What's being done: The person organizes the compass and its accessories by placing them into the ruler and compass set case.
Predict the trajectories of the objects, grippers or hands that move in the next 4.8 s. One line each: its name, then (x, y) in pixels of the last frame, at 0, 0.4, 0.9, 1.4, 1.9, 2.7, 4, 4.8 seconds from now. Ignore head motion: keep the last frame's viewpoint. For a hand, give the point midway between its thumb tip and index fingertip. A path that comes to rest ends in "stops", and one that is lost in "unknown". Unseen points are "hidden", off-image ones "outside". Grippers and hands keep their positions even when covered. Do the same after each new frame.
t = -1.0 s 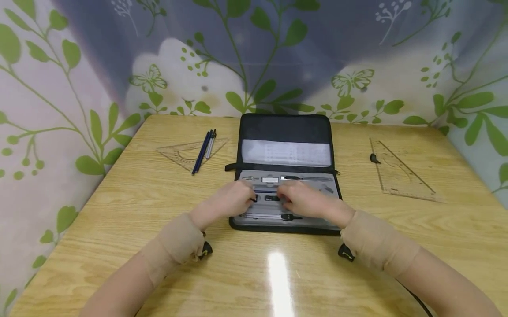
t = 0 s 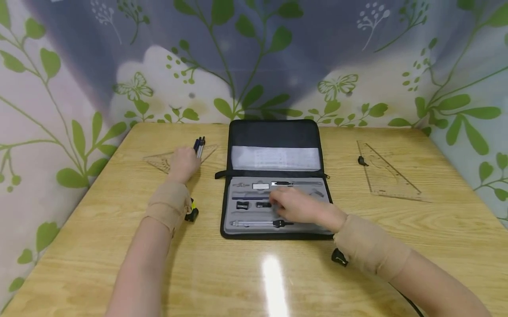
silver compass with black head: (201, 148) (203, 147) (209, 146) (214, 148) (208, 149) (264, 185) (265, 215) (265, 214)
left hand: (199, 160) (200, 162) (205, 163) (205, 162) (203, 161) (242, 188) (243, 211) (242, 211)
right hand: (273, 205) (273, 205) (272, 205) (272, 205) (272, 205) (282, 190) (278, 210) (277, 210)

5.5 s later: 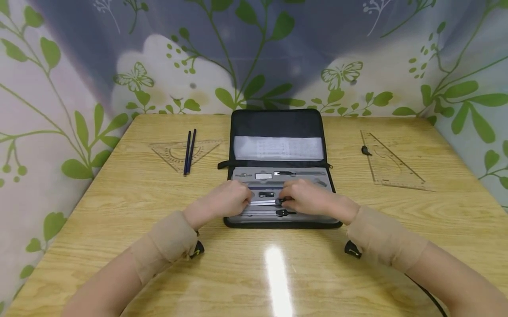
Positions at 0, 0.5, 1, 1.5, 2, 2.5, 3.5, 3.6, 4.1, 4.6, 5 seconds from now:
left hand: (244, 200) (244, 199) (244, 201) (244, 202) (244, 201) (246, 202) (244, 202) (244, 201) (238, 180) (195, 154) (194, 157)

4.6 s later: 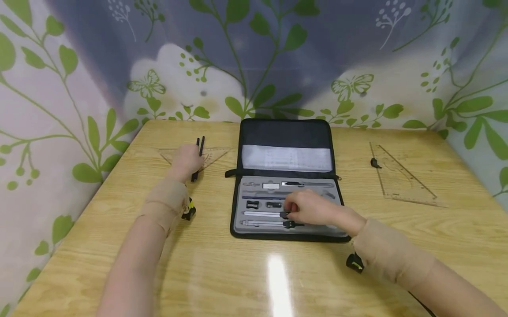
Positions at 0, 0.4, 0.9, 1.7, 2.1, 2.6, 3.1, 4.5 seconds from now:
dark blue pencil: (200, 157) (200, 157) (207, 156) (278, 181) (282, 187) (283, 192) (282, 194) (279, 194)
left hand: (203, 161) (202, 164) (207, 165) (253, 186) (259, 188) (259, 191) (254, 192) (249, 193)
right hand: (285, 212) (289, 212) (289, 211) (299, 180) (301, 185) (304, 190) (308, 193) (306, 194)

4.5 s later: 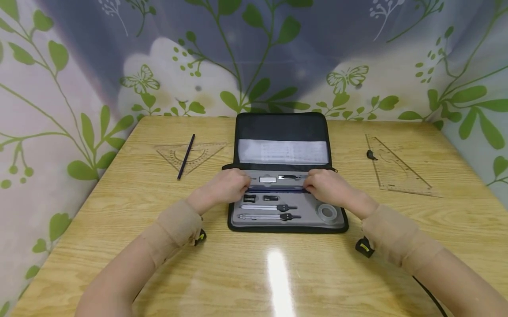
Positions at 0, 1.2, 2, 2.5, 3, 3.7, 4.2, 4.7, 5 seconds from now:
dark blue pencil: (186, 157) (186, 157) (186, 156) (186, 155) (201, 149) (265, 167) (276, 180) (276, 184) (276, 186)
left hand: (246, 187) (232, 175) (186, 170) (185, 168) (191, 164) (236, 172) (248, 180) stops

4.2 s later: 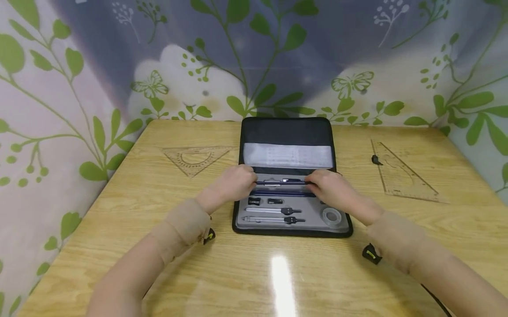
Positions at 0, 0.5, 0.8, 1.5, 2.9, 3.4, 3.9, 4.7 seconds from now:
right hand: (304, 182) (303, 188) (305, 189) (305, 188) (310, 192) stops

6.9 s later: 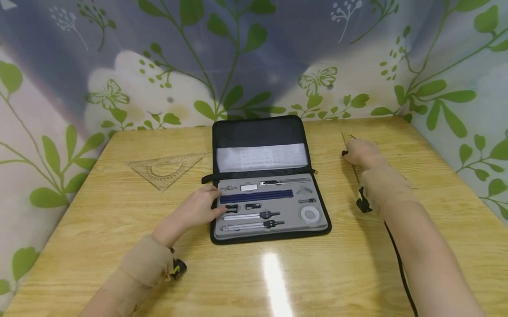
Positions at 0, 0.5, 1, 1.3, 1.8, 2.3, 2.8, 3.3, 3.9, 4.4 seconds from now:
small black compass attachment: (344, 153) (344, 155) (337, 159) (329, 167) (314, 175) (312, 180) (305, 184) (301, 189) stops
right hand: (344, 157) (343, 158) (333, 160) (326, 165) (311, 177) (310, 181) (304, 183) (300, 186) stops

